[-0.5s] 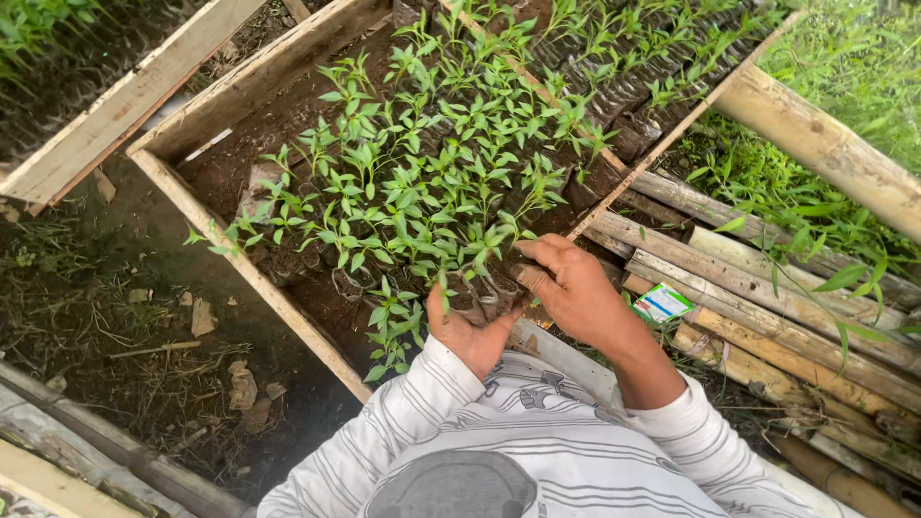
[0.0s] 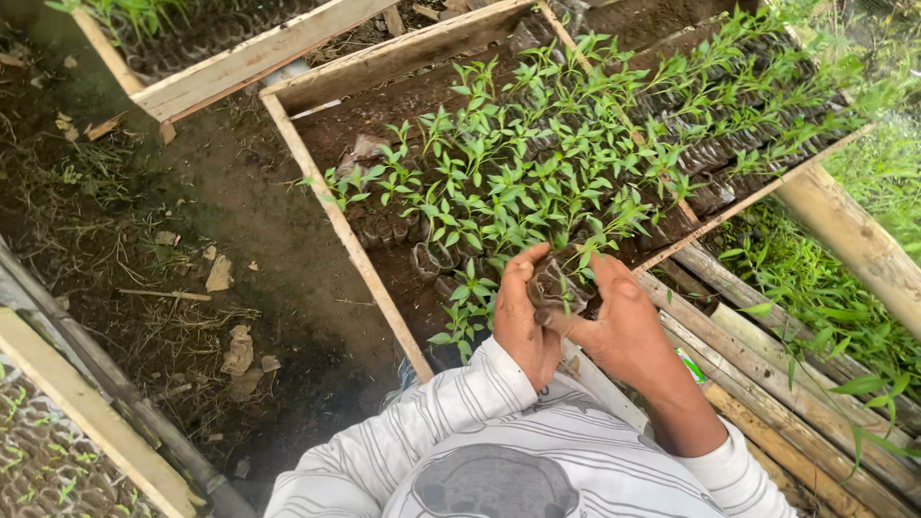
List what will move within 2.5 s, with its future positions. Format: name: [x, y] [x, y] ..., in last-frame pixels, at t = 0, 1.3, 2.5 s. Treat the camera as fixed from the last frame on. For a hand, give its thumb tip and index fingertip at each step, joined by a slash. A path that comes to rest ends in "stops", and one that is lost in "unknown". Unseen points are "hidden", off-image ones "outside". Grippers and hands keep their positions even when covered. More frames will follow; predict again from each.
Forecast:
bunch of seedlings in small plastic soil bags: [560, 283] [318, 314] [281, 294]
left hand: [532, 267]/[548, 245] [277, 310]/[321, 280] [236, 274]/[291, 259]
right hand: [532, 320]/[582, 251] [417, 245]/[420, 228] [390, 243]/[383, 233]

